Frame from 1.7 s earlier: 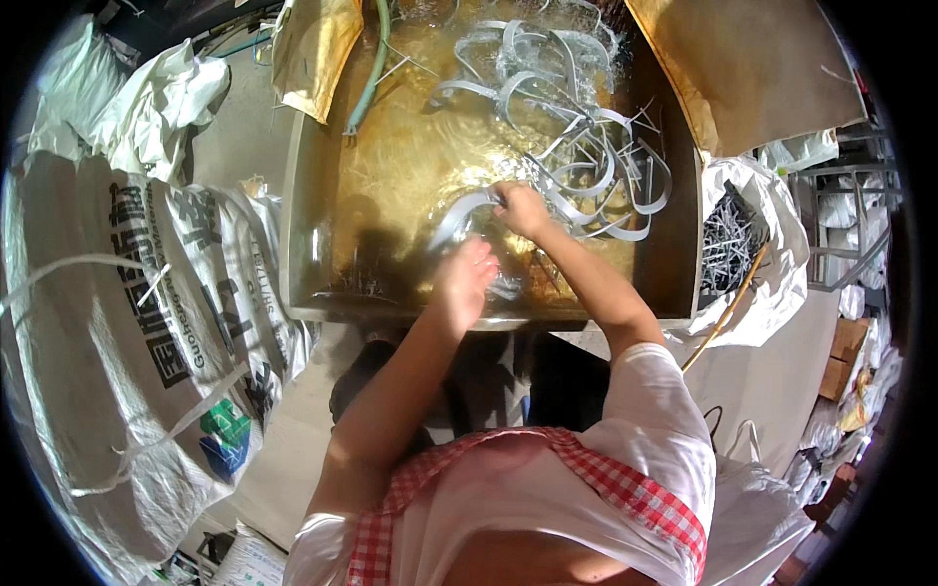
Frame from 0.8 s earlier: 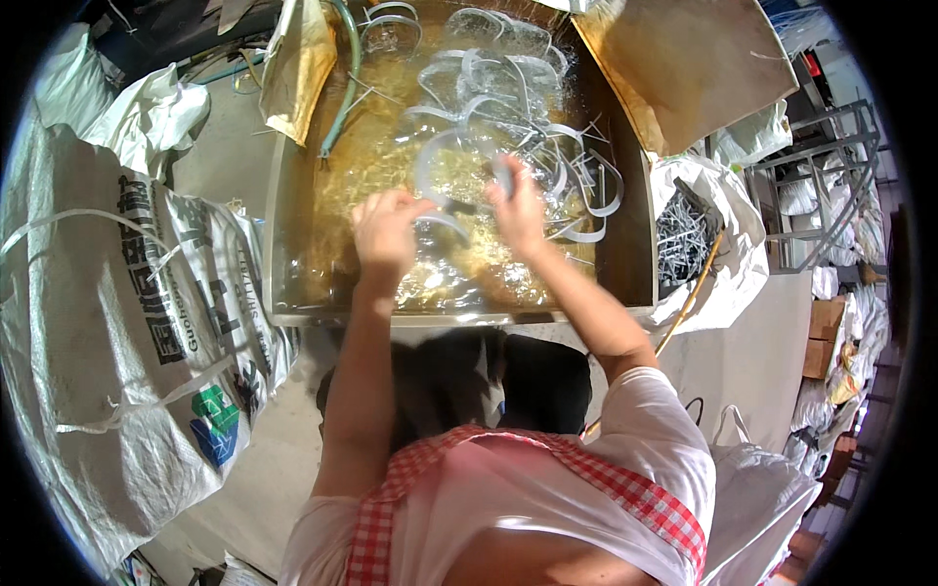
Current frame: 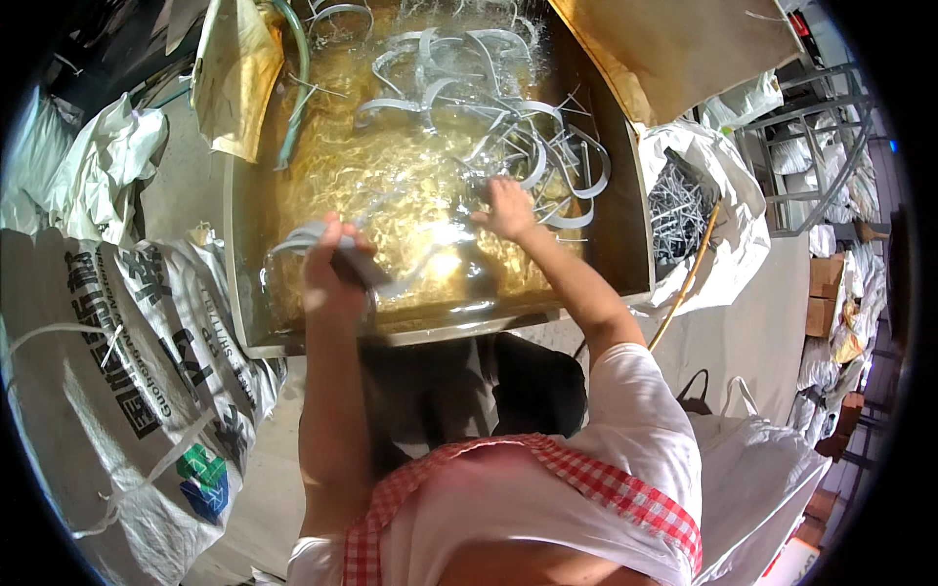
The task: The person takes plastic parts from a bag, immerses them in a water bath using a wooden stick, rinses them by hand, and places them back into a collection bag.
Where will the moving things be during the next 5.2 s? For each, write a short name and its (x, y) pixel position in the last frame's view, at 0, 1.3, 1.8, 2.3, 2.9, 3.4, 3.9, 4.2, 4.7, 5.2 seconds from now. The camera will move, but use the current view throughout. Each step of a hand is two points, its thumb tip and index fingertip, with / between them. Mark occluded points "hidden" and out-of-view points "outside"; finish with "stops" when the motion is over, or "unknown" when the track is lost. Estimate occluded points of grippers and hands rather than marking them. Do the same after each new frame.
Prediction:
bunch of gray curved plastic handles: (340, 252) (287, 281) (279, 248) (309, 291) (309, 252) (372, 251) (292, 323) (245, 303) (327, 315) (259, 309)
left hand: (331, 224)/(335, 217) (325, 220)/(337, 208) (416, 240)/(397, 211) (392, 270)/(389, 240) (372, 293)/(361, 274) (441, 304)/(436, 283) (325, 312)/(332, 296) (309, 255)/(309, 235) (396, 242)/(413, 234) (280, 270)/(300, 219)
right hand: (473, 223)/(490, 182) (522, 127)/(526, 110) (473, 151)/(482, 141) (436, 151)/(437, 158) (430, 136)/(411, 140) (399, 143)/(404, 156) (511, 137)/(499, 133) (474, 187)/(467, 167) (461, 248)/(460, 226) (491, 187)/(491, 187)

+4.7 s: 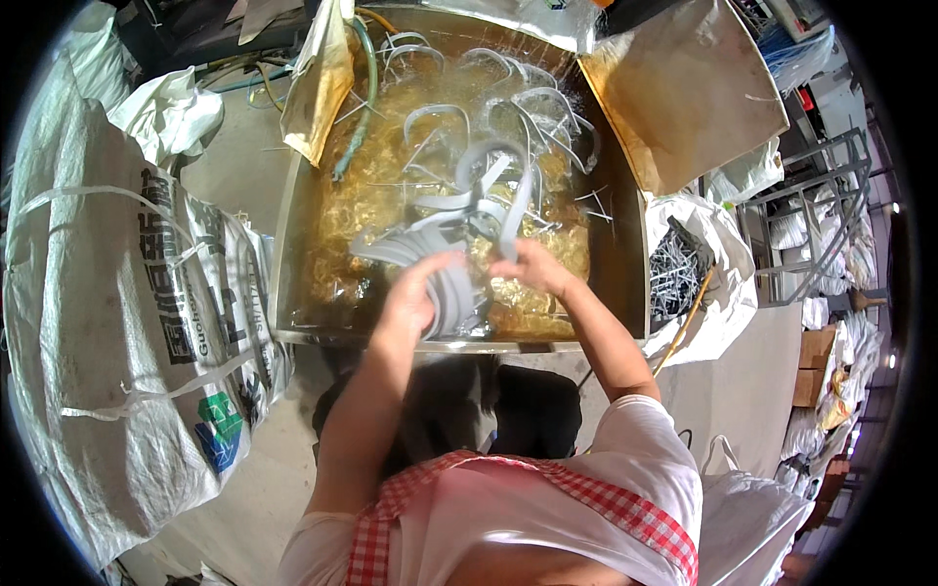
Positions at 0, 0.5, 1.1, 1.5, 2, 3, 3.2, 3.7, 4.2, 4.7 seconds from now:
bunch of gray curved plastic handles: (432, 267) (374, 257) (437, 269) (462, 272) (465, 289) (454, 192) (422, 186) (413, 185) (411, 194) (513, 221)
left hand: (448, 253)/(459, 251) (360, 248)/(376, 215) (419, 253)/(455, 236) (491, 323)/(509, 284) (416, 268)/(476, 257) (433, 246)/(428, 231) (425, 239)/(420, 223) (394, 237)/(389, 223) (396, 243)/(372, 212) (495, 313)/(409, 226)
right hand: (492, 273)/(491, 256) (521, 228)/(521, 228) (493, 307)/(482, 296) (462, 222)/(441, 187) (454, 239)/(442, 225) (520, 203)/(507, 172) (590, 207)/(503, 194) (513, 270)/(485, 260) (685, 272)/(708, 252) (536, 256)/(508, 242)

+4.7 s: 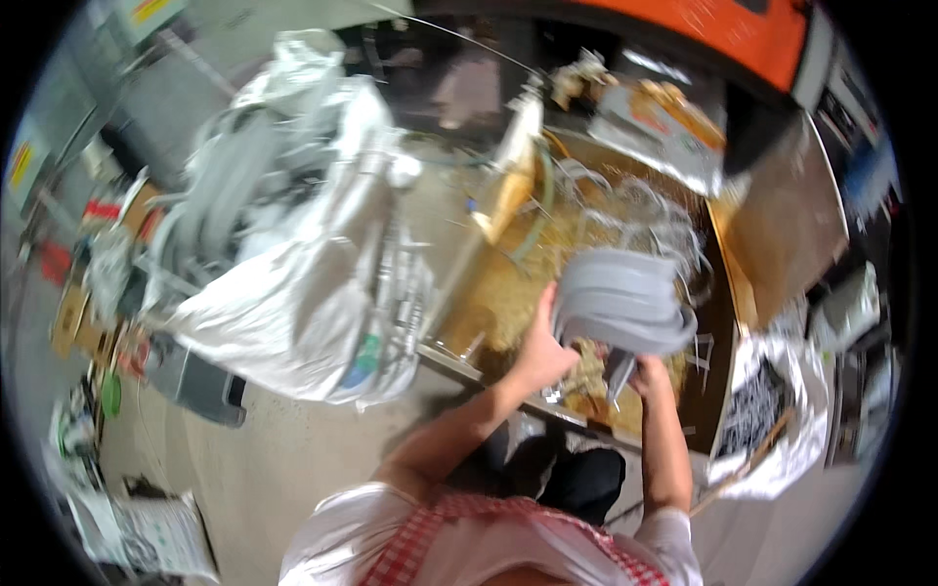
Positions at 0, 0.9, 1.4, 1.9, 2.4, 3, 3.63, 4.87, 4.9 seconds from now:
bunch of gray curved plastic handles: (619, 305) (195, 64) (258, 83) (253, 130) (236, 192) (236, 192) hidden hidden hidden
bunch of gray curved plastic handles: hidden (525, 368) (525, 368) (525, 368) (525, 368) (525, 368) (554, 347) (575, 295) (571, 302)
left hand: (588, 350)/(549, 281) (182, 157)/(134, 139) (229, 170)/(155, 145) (246, 211)/(167, 187) (117, 228)/(103, 208) (122, 356)/(112, 320) (509, 328)/(506, 322) (563, 331)/(549, 302) (560, 330)/(546, 302)
right hand: (629, 333)/(613, 324) (257, 57)/(270, 32) (297, 109)/(278, 71) (324, 71)/(316, 49) (186, 93)/(201, 73) (561, 189)/(567, 185) (532, 342)/(550, 346) (598, 325)/(599, 321) (590, 336)/(594, 328)

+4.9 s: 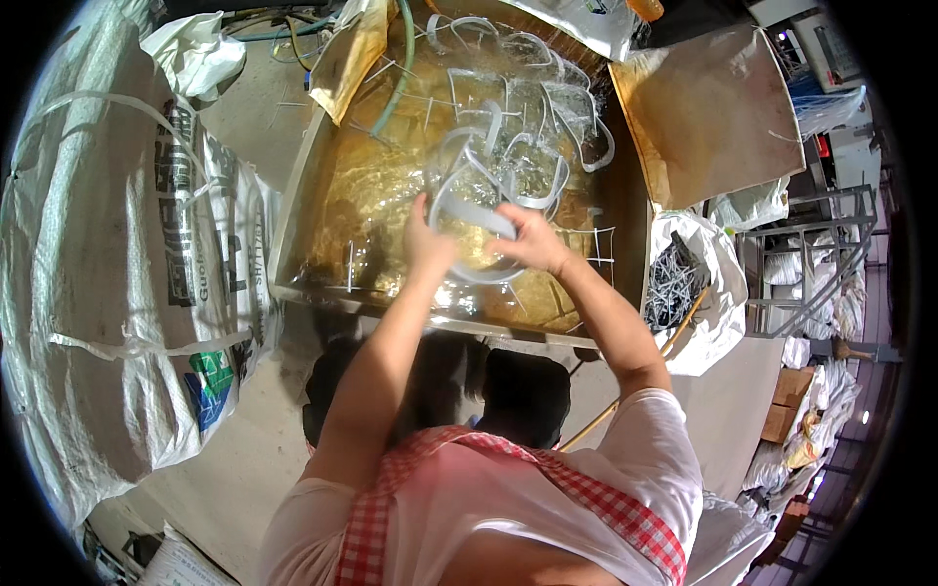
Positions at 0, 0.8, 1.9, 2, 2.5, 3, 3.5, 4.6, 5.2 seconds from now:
bunch of gray curved plastic handles: (478, 223) (428, 194) (407, 211) (403, 212) (359, 184) (357, 204) (418, 204) (460, 205) (459, 147)
left hand: (447, 232)/(421, 195) (409, 208)/(376, 178) (402, 193)/(411, 191) (393, 186)/(405, 182) (375, 178)/(369, 179) (400, 200)/(391, 201) (422, 234)/(424, 217) (359, 189)/(383, 167) (371, 256)/(262, 141)
right hand: (489, 238)/(493, 226) (565, 200)/(562, 215) (489, 216)/(488, 217) (486, 222)/(488, 216) (409, 185)/(426, 163) (455, 285)/(445, 267) (588, 175)/(572, 174) (512, 205)/(521, 169) (492, 252)/(487, 200)

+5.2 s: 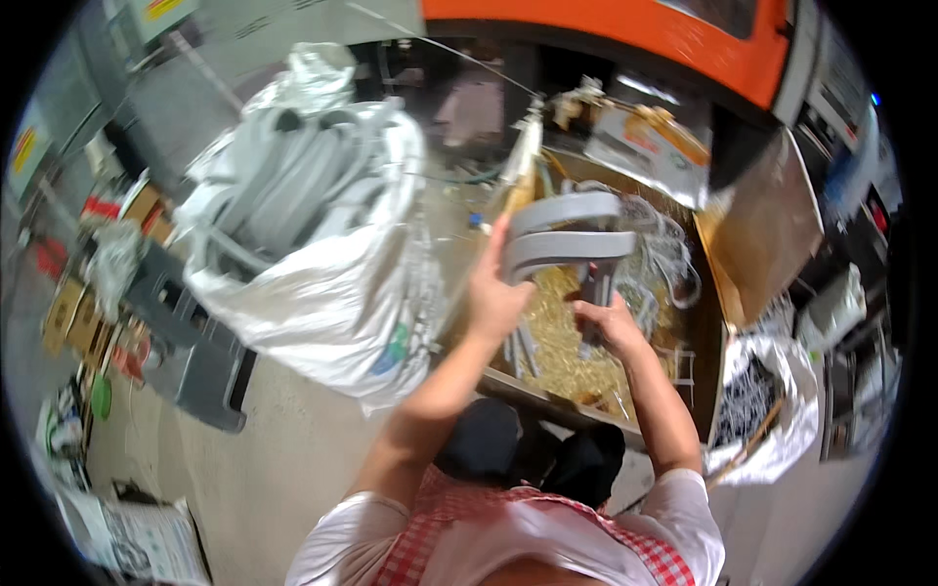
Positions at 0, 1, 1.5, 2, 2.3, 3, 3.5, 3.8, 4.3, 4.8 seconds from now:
bunch of gray curved plastic handles: (564, 246) (288, 115) (287, 160) (292, 210) (307, 187) (311, 211) (302, 228) (312, 195) stops
left hand: (520, 278)/(491, 215) (233, 203)/(174, 139) (274, 217)/(226, 170) (204, 212)/(220, 209) (212, 219)/(220, 211) (229, 219)/(226, 205) (231, 232)/(225, 216) (201, 234)/(203, 216) (184, 235)/(195, 224) (181, 245)/(188, 234)
right hand: (580, 302)/(580, 281) (293, 125)/(290, 116) (287, 106)/(275, 95) (213, 174)/(225, 139) outside (243, 153)/(238, 123) (239, 180)/(233, 157) (432, 182)/(433, 162) (673, 395)/(685, 387) (682, 488)/(707, 489)

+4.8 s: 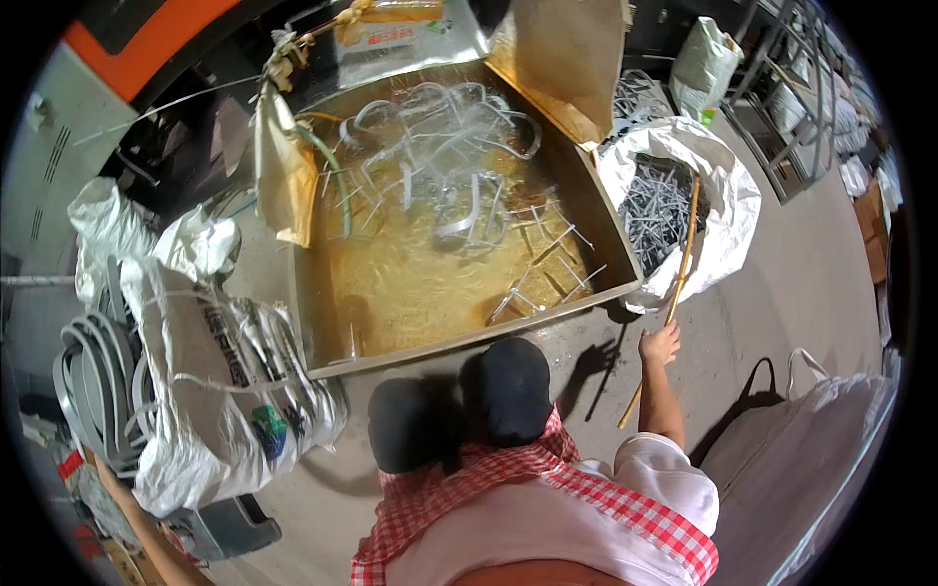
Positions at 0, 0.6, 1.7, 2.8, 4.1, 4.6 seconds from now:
large white woven sack with printed logo: (217, 388) (217, 388) (217, 388) (217, 388) (171, 390) (195, 369)
handful of thin gray plastic sprues: (545, 271) (545, 271) (546, 283) (528, 242) (348, 286) hidden
left hand: (102, 457)/(101, 442) (103, 468)/(111, 456) (245, 436)/(251, 442) (259, 452)/(262, 459) (170, 463)/(166, 465) (134, 394)/(136, 385)
right hand: (647, 334)/(675, 320) (434, 285)/(431, 274) (521, 314)/(533, 299) (523, 232)/(527, 243) (379, 280)/(382, 283) (191, 246)/(190, 220)

